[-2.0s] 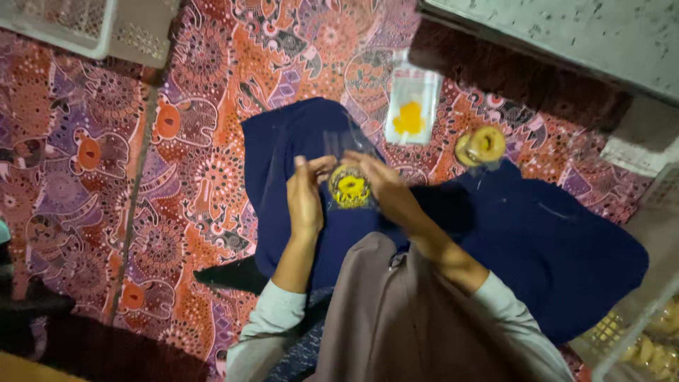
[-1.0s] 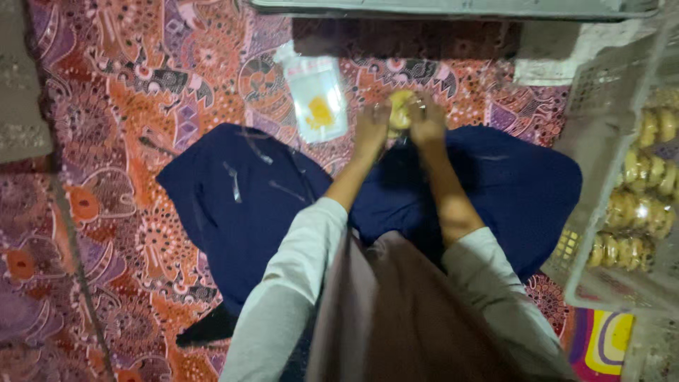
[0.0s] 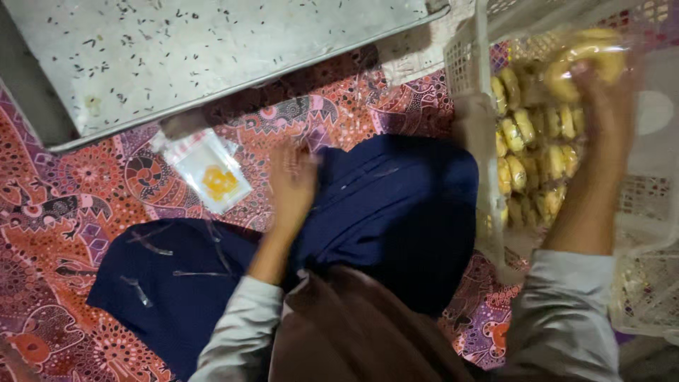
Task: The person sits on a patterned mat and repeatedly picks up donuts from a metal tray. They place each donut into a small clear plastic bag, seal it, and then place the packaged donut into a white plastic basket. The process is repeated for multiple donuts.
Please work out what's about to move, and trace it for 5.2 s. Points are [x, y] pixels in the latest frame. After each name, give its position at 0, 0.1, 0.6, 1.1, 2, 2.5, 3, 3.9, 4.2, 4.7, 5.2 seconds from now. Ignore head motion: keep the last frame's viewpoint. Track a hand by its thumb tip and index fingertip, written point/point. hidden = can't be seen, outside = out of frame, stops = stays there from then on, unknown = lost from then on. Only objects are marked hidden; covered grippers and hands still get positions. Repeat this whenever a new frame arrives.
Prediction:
bagged sprinkle donut: [573, 72] [631, 65] [537, 84] hidden hidden hidden hidden hidden hidden hidden hidden
small stack of bagged donuts: [596, 55] [656, 59] [555, 82] hidden hidden hidden hidden hidden hidden hidden hidden
chocolate sprinkle donut: hidden hidden hidden hidden [71, 4] [71, 4] [81, 58] [181, 290] [178, 298] [158, 299] [171, 311]
clear plastic bag with yellow logo: hidden hidden [195, 193] [205, 198] [105, 201] [0, 193] outside [130, 322] [135, 334] [117, 331] [139, 329]
left hand: [305, 164]/[289, 144] [241, 156]/[224, 152] [165, 183]/[166, 182] [195, 191]/[191, 184] [156, 204]/[146, 202] [6, 177]/outside outside [131, 298]/[132, 292] [150, 297]/[146, 285] [138, 306]/[130, 297] [134, 335]/[105, 338]
right hand: [565, 79]/[605, 52] [607, 75]/[660, 51] [490, 72]/[496, 75] [434, 88]/[451, 59] [170, 217]/[144, 201] [91, 148]/[86, 147] [56, 104]/[38, 43] [150, 290]/[147, 277] [132, 326]/[106, 330] [143, 308]/[107, 312] [196, 296]/[180, 278]

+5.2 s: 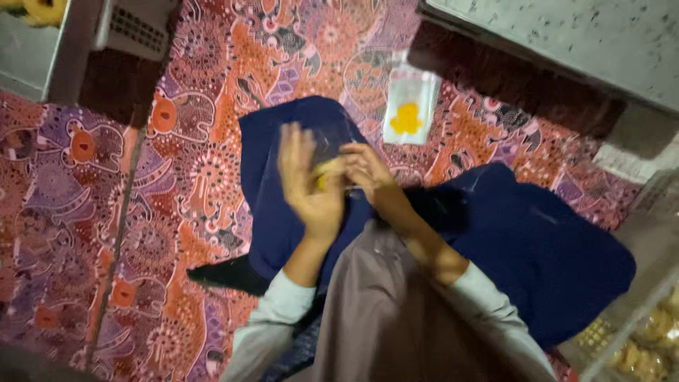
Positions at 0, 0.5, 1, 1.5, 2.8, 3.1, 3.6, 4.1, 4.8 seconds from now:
chocolate sprinkle donut: [331, 174] [337, 194] [413, 138] hidden [465, 149] stops
chocolate sprinkle donut: outside outside outside outside outside outside outside [351, 181] [345, 170]
clear plastic bag with yellow logo: [331, 168] [336, 182] [414, 138] hidden [465, 149] stops
clear plastic bag with yellow logo: hidden [422, 109] [422, 109] [419, 107] outside outside outside [352, 174] [346, 163]
left hand: [323, 169]/[297, 150] [310, 168]/[315, 168] [393, 144]/[391, 140] [401, 103]/[404, 92] outside outside [398, 21]/outside [329, 146]/[340, 144] [332, 160]/[336, 149]
right hand: [350, 181]/[345, 156] [351, 158]/[345, 159] [427, 140]/[426, 129] [457, 101]/[470, 91] outside outside [427, 47]/outside [362, 166]/[363, 160] [376, 167]/[374, 145]

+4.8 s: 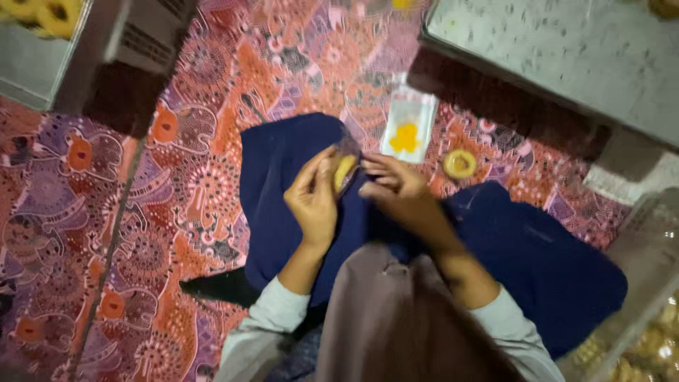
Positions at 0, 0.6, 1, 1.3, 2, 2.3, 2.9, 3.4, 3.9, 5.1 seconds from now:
chocolate sprinkle donut: [344, 172] [337, 148] [447, 155] hidden hidden hidden [465, 153] stops
chocolate sprinkle donut: hidden hidden hidden hidden hidden hidden outside [518, 27] [514, 53] [352, 173]
clear plastic bag with yellow logo: [345, 166] [338, 151] [447, 155] hidden hidden hidden [465, 153] stops
clear plastic bag with yellow logo: [407, 126] [407, 126] [407, 126] [400, 129] [423, 108] [484, 87] [419, 28] [429, 35] [466, 52] [349, 164]
left hand: [330, 162]/[334, 152] [321, 166]/[321, 175] [411, 131]/[407, 126] [395, 120]/[400, 110] [428, 88]/[427, 72] [474, 122]/[472, 108] outside [389, 1]/outside [492, 162]/[468, 86] [345, 182]/[332, 165]
right hand: [372, 172]/[371, 150] [371, 157]/[372, 165] [441, 149]/[447, 141] [467, 130]/[484, 116] [454, 116]/[470, 95] [479, 114]/[495, 84] outside [458, 91]/[508, 40] [468, 99]/[492, 50] [354, 193]/[351, 165]

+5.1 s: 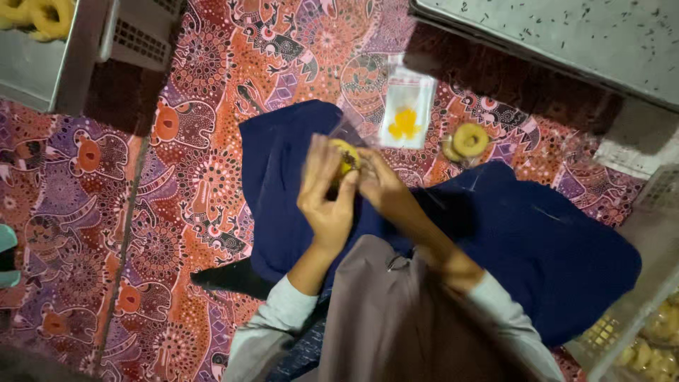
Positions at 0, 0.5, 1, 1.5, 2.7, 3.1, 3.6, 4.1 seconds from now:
chocolate sprinkle donut: [343, 161] [316, 149] [427, 144] [448, 138] hidden hidden hidden hidden
clear plastic bag with yellow logo: [346, 154] [317, 145] [425, 143] [448, 138] hidden hidden hidden hidden
clear plastic bag with yellow logo: [406, 109] [406, 109] [406, 109] [406, 109] [419, 111] [448, 99] [536, 108] [504, 52]
left hand: [339, 172]/[326, 156] [291, 161]/[296, 163] [405, 142]/[399, 139] [448, 141]/[443, 132] [398, 88]/[402, 78] [436, 100]/[443, 91] [525, 102]/[533, 74] [499, 35]/[489, 1]
right hand: [353, 184]/[349, 156] [347, 144]/[349, 146] [430, 161]/[427, 152] [462, 141]/[459, 129] outside outside [549, 118]/[547, 103] [499, 96]/[507, 74]

